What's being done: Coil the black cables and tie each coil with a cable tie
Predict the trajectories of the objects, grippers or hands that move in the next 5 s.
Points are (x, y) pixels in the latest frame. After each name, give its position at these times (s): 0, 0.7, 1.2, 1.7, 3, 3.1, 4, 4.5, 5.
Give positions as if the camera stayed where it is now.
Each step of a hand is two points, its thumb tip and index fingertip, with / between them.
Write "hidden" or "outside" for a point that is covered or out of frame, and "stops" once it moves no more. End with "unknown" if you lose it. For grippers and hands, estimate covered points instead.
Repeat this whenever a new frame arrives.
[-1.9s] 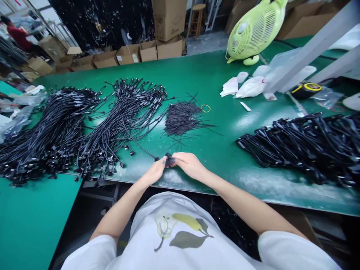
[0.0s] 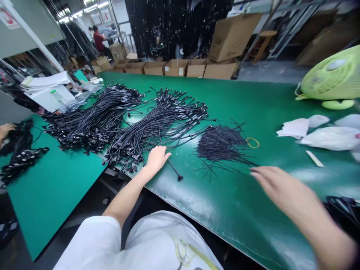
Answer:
black cable: (161, 143) (145, 137) (148, 131) (183, 163) (191, 173) (194, 180) (204, 188) (198, 196) (210, 180)
left hand: (170, 153)/(167, 150) (131, 159)/(136, 158) (93, 147)/(97, 144) (168, 167)/(173, 172) (190, 179)/(187, 190) (192, 184)/(187, 196) (208, 192)/(203, 196) (200, 196)/(195, 202) (208, 184)/(201, 191)
right hand: (260, 179)/(249, 177) (162, 105)/(163, 108) (205, 118)/(212, 111) (221, 156)/(226, 152) (199, 165)/(190, 164) (196, 165)/(190, 168) (214, 159)/(204, 165) (205, 196)/(203, 196) (242, 177)/(239, 172)

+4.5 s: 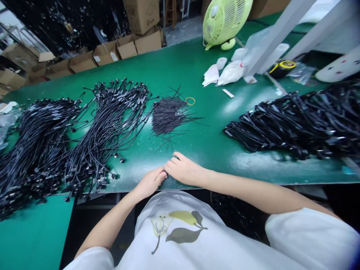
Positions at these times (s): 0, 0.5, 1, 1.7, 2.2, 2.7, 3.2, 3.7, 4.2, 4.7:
black cable: (165, 173) (167, 154) (168, 149) (162, 151) (163, 159) (164, 161) (158, 151) (158, 153) (165, 162) (169, 161)
thin black cable tie: hidden hidden (182, 147) (158, 158) (159, 161) (161, 163) (159, 154) (159, 159) (162, 166) hidden
left hand: (166, 171)/(165, 178) (165, 159)/(166, 166) (168, 153)/(170, 150) (158, 160)/(161, 150) (163, 164)/(162, 153) (165, 162)/(169, 157) (155, 162)/(163, 166) (158, 167)/(167, 173) (163, 167)/(170, 160) (169, 164)/(170, 156)
right hand: (169, 169)/(169, 169) (186, 137)/(185, 134) (183, 146)/(184, 147) (161, 164)/(161, 164) (163, 169)/(165, 167) (166, 163)/(169, 165) (159, 148)/(163, 156) (160, 156)/(165, 163) (160, 170)/(166, 171) (174, 161)/(170, 151)

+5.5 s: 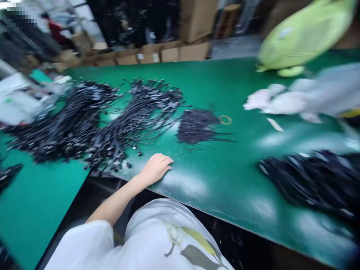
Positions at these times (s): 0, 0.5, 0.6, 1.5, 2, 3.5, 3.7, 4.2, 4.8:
black cable: hidden (106, 143) (110, 141) (152, 172) (134, 143) (165, 164) (170, 165) (175, 176) (178, 177)
left hand: (170, 168)/(172, 163) (103, 145)/(105, 146) (109, 147)/(109, 148) (135, 165)/(142, 160) (111, 142)/(118, 138) (157, 170)/(159, 180) (165, 175)/(167, 187) (185, 185)/(178, 192) (181, 175)/(183, 182)

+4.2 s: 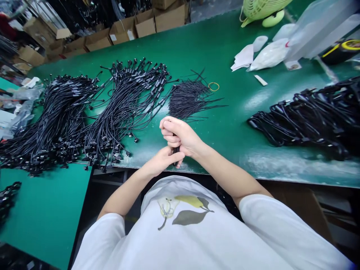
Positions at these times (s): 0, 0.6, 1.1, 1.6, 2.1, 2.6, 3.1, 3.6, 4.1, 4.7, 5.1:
black cable: (176, 148) (178, 148) (179, 135) (177, 152) (175, 132) (178, 130) (175, 142) (180, 143) (184, 135) (177, 133) (168, 149)
thin black cable tie: hidden hidden hidden hidden (213, 109) (180, 137) (168, 145) (172, 146) (178, 140) (178, 136) (171, 147)
left hand: (187, 153)/(181, 163) (181, 147)/(184, 152) (174, 142)/(175, 151) (181, 147)/(178, 157) (173, 136)/(174, 143) (179, 133)/(181, 135) (171, 145)/(177, 144) (174, 148)/(180, 143) (176, 142)/(183, 139) (174, 144)/(182, 148) (170, 148)/(177, 154)
right hand: (162, 123)/(163, 127) (177, 114)/(174, 125) (187, 125)/(181, 122) (182, 150)/(184, 152) (219, 107)/(221, 108) (181, 139)/(180, 139) (175, 150)/(171, 149) (178, 151)/(180, 151) (183, 144)/(182, 144) (178, 127)/(182, 137) (169, 147)/(176, 155)

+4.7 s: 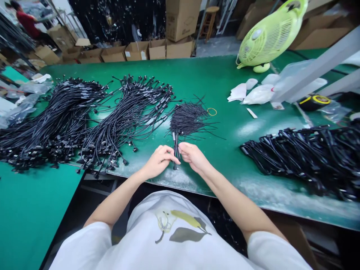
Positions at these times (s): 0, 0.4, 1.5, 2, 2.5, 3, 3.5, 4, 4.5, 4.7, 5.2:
black cable: (176, 149) (166, 163) (173, 162) (162, 159) (150, 153) (153, 152) (166, 147) (167, 150) (187, 154) (198, 153) hidden
thin black cable tie: (177, 151) (169, 161) hidden hidden hidden hidden hidden hidden hidden hidden hidden
left hand: (172, 159)/(179, 164) (168, 162)/(174, 169) (165, 159)/(169, 156) (158, 155)/(165, 153) (150, 147)/(157, 154) (156, 148)/(158, 154) (168, 155)/(170, 157) (167, 156)/(169, 159) (185, 163)/(187, 152) (192, 169)/(197, 156) (154, 151)/(156, 146)
right hand: (178, 144)/(181, 153) (168, 161)/(173, 170) (181, 162)/(181, 152) (174, 163)/(171, 157) (162, 166)/(165, 167) (162, 166)/(166, 166) (165, 145)/(166, 148) (170, 142)/(172, 140) (195, 145)/(183, 144) (201, 147)/(192, 148) unknown

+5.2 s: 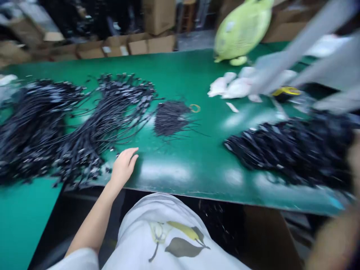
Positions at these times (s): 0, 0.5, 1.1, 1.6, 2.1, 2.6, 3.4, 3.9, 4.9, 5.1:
black cable: hidden (83, 131) (85, 124) (87, 111) (132, 165) (108, 143) (144, 156) (147, 159) (152, 167) (155, 167)
left hand: (137, 156)/(139, 150) (82, 134)/(81, 134) (68, 147)/(73, 149) outside/(15, 162) (109, 158)/(116, 166) (84, 146)/(85, 135) (128, 147)/(139, 161) (138, 154)/(146, 168) (154, 166)/(158, 180) (156, 163)/(162, 175)

